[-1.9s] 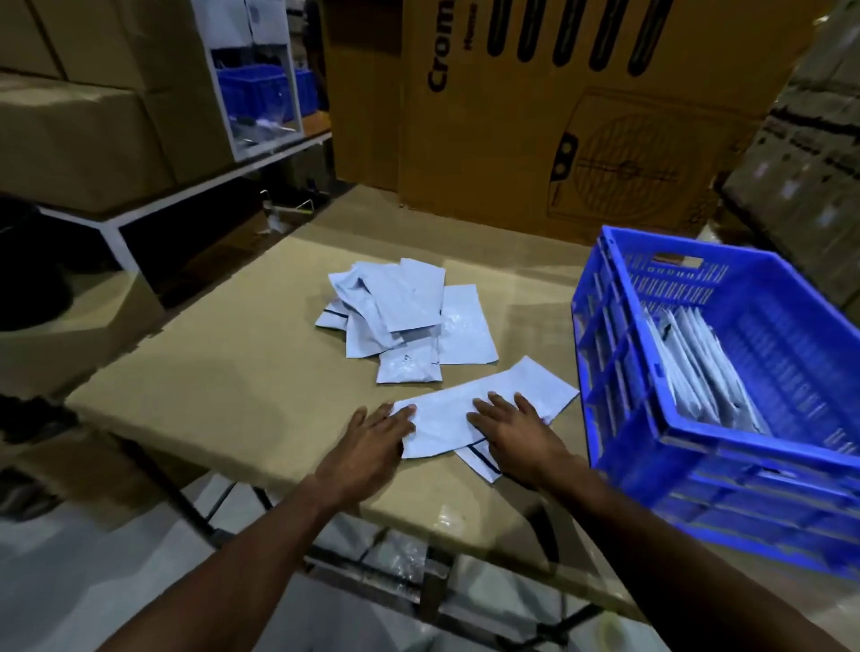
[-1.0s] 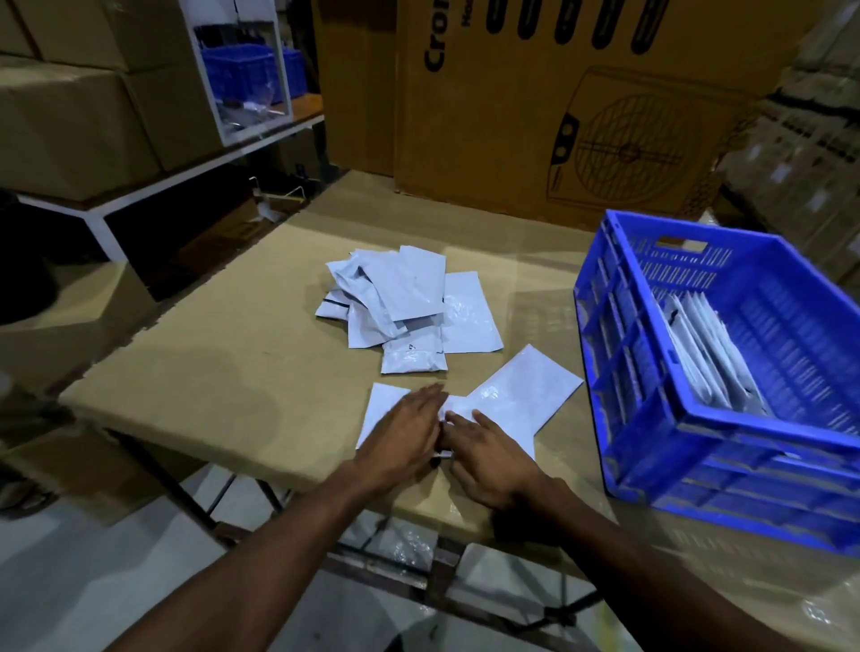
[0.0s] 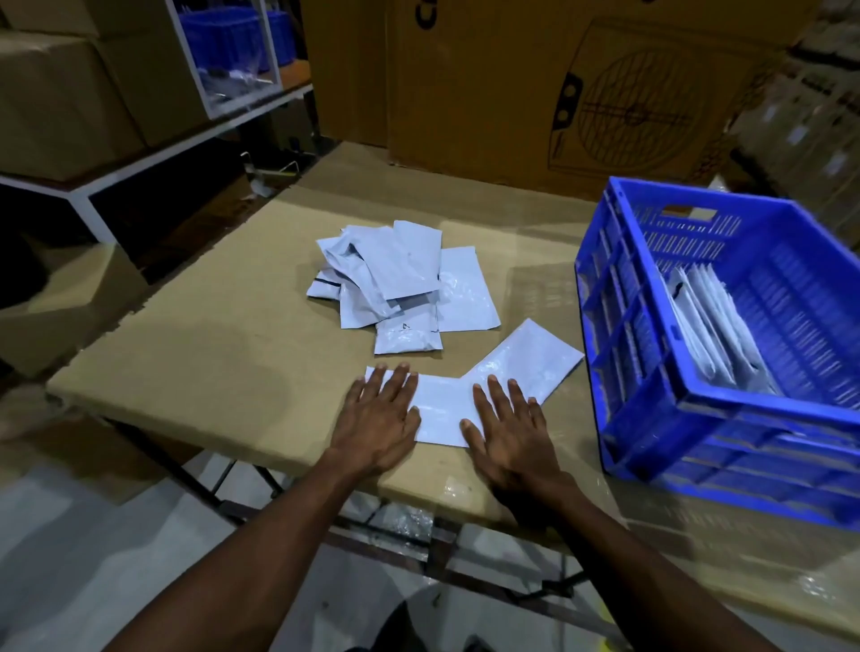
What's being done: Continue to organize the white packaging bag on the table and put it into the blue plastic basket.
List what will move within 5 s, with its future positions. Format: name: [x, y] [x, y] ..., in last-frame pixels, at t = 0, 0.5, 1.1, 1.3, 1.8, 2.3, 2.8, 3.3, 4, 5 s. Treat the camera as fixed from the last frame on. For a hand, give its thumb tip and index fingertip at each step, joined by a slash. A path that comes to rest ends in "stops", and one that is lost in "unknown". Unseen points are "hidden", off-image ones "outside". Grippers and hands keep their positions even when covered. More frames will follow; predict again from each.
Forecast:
white packaging bag: [446, 410] [443, 410] [440, 409] [438, 408] [444, 409] [450, 402] [468, 336] [663, 210] [792, 324] hidden
white packaging bag: [519, 371] [519, 371] [519, 371] [519, 371] [519, 371] [519, 371] [519, 371] [543, 384] [571, 366] [532, 380]
left hand: [415, 409]/[413, 372] [401, 406]/[395, 370] [418, 402]/[415, 375] [450, 407]/[449, 381] [415, 405]/[404, 368] [401, 419]/[414, 392] [411, 402]/[372, 345] [516, 417]/[499, 379] [539, 404]/[524, 374] [499, 420]/[478, 373]
right hand: [469, 423]/[479, 390] [417, 406]/[421, 376] [465, 416]/[468, 393] [457, 421]/[453, 393] [458, 446]/[456, 420] [456, 438]/[437, 430] [495, 359]/[470, 349] [673, 218]/[651, 184] [803, 317]/[771, 305] [583, 245]/[582, 229]

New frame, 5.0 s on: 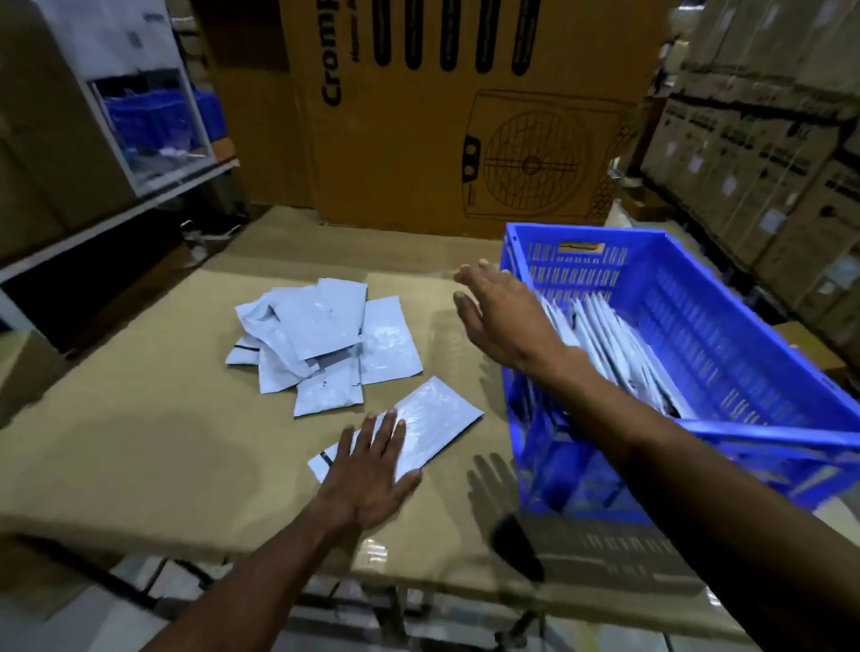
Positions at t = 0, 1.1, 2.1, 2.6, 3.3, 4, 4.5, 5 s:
white packaging bag: [400, 434] [316, 481] [344, 468] [340, 476] [351, 470] [419, 318] [638, 264] [695, 352]
left hand: [418, 469]/[401, 423] [353, 483]/[351, 427] [334, 474]/[328, 431] [339, 472]/[326, 431] [326, 475]/[341, 437] [380, 463]/[353, 410] [455, 453]/[441, 413] [488, 437]/[472, 409]
right hand: [461, 294]/[462, 279] [385, 465]/[410, 424] [335, 472]/[340, 436] [374, 481]/[392, 426] [376, 509]/[358, 496] [458, 313]/[433, 290] [642, 283]/[618, 254] [680, 361]/[661, 350]

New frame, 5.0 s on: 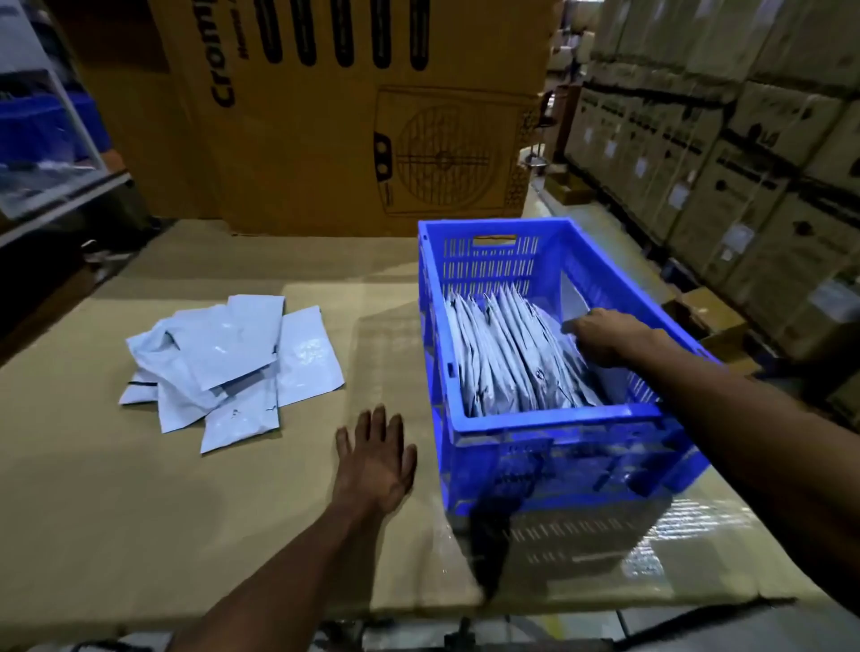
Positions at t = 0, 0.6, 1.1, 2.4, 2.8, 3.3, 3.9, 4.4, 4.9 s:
white packaging bag: [591, 336] [576, 356] [573, 352] [567, 350] [569, 362] hidden hidden hidden hidden
folded white packaging bag: [243, 415] [243, 415] [243, 415] [243, 415] [243, 415] [243, 415] [241, 412] [250, 427] [252, 485]
left hand: [411, 445]/[396, 417] [410, 449]/[395, 427] [409, 447]/[395, 424] [409, 448]/[395, 423] [400, 451]/[389, 425] [259, 472]/[245, 446] [245, 466]/[226, 429] [233, 496]/[225, 434] [187, 530]/[232, 455]
right hand: [584, 344]/[568, 335] [550, 359]/[552, 350] [557, 361]/[560, 350] [544, 335]/[543, 317] [529, 298]/[529, 274] [343, 280]/[345, 254] [292, 420]/[265, 412] [257, 467]/[244, 454] [294, 502]/[276, 465]

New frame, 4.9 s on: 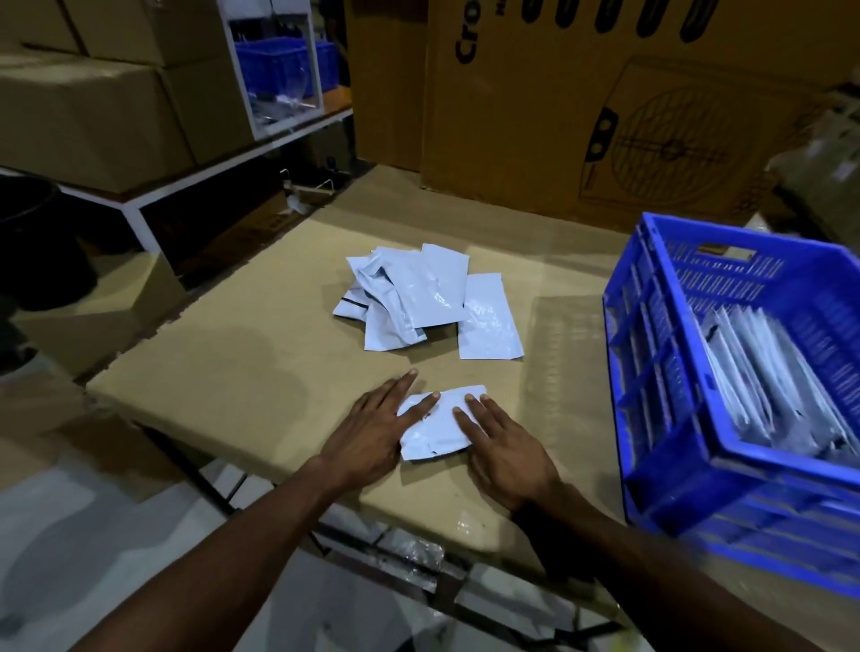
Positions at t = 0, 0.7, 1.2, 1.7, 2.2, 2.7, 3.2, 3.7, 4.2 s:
left hand: [383, 438]/[432, 388] [440, 434]/[431, 404] [443, 430]/[435, 402] [445, 429]/[433, 402] [418, 421]/[401, 396] [409, 423]/[394, 393] [398, 405]/[386, 379] [442, 425]/[438, 405] [445, 422]/[426, 390]
right hand: [474, 449]/[461, 410] [458, 426]/[455, 399] [458, 427]/[452, 400] [456, 427]/[453, 398] [457, 427]/[465, 396] [426, 425]/[425, 395] [476, 406]/[480, 383] [459, 423]/[453, 403] [464, 422]/[467, 399]

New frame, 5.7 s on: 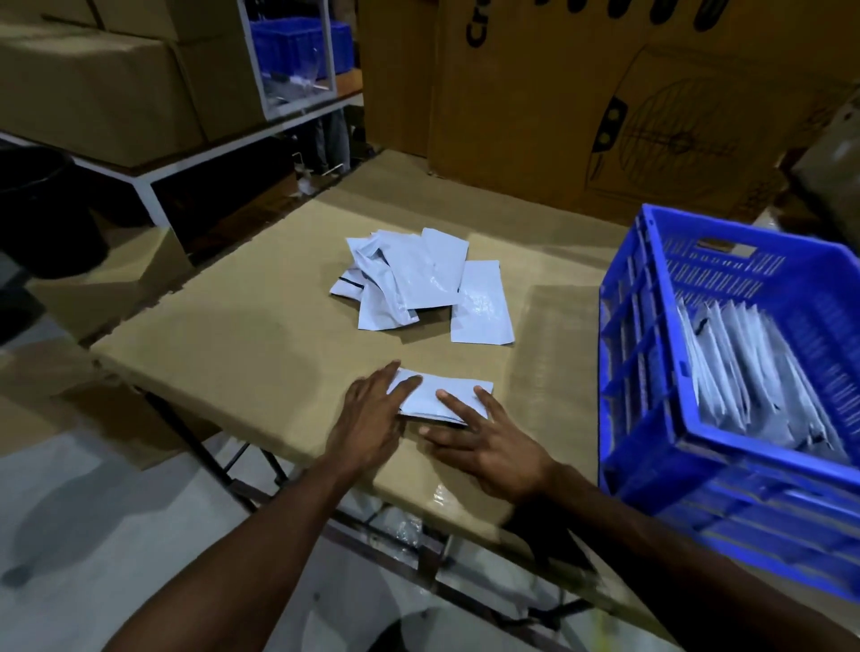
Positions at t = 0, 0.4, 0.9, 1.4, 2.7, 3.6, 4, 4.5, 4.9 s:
folded white packaging bag: [442, 398] [440, 373] [439, 386] [432, 416] [444, 421] [448, 419] [451, 410] [454, 408] [516, 291]
left hand: [391, 428]/[414, 381] [398, 404]/[375, 347] [409, 405]/[403, 364] [421, 415]/[422, 387] [435, 416]/[437, 396] [430, 420]/[435, 384] [422, 443]/[428, 401] [434, 410]/[444, 369] [468, 421]/[448, 364]
right hand: [462, 453]/[430, 445] [468, 398]/[447, 385] [470, 382]/[450, 362] [438, 420]/[433, 385] [452, 415]/[452, 396] [469, 456]/[462, 429] [483, 424]/[484, 424] [477, 444]/[471, 443] [531, 328]/[511, 310]

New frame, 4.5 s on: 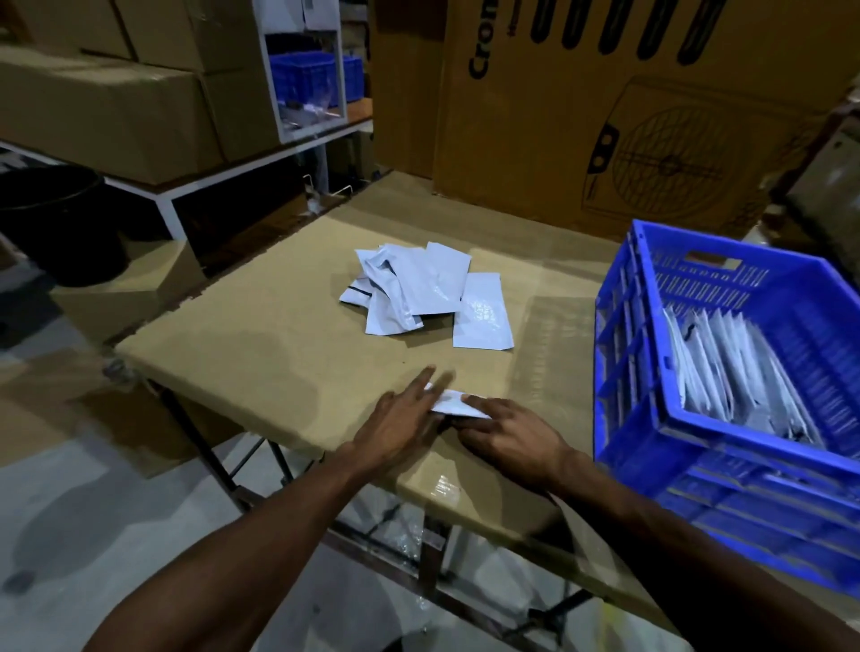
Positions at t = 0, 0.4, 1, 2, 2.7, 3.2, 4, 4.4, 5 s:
folded white packaging bag: [456, 405] [513, 292] [762, 263] [775, 405] hidden hidden hidden hidden hidden
glossy white packaging bag: [481, 312] [481, 312] [481, 312] [481, 312] [481, 312] [479, 311] [480, 329] [468, 345] [459, 389]
left hand: [437, 407]/[447, 368] [469, 417]/[451, 364] [540, 428]/[531, 399] [567, 428]/[554, 406] [497, 418]/[486, 399] [437, 398]/[431, 374] [444, 398]/[434, 368] [447, 398]/[454, 365] [416, 433]/[429, 409]
right hand: [477, 438]/[471, 438] [527, 326]/[508, 310] [766, 293]/[746, 272] [794, 411]/[789, 404] [629, 279]/[631, 259] [510, 345]/[493, 329] [485, 394]/[485, 388] [463, 409]/[460, 403] [473, 380]/[470, 365]

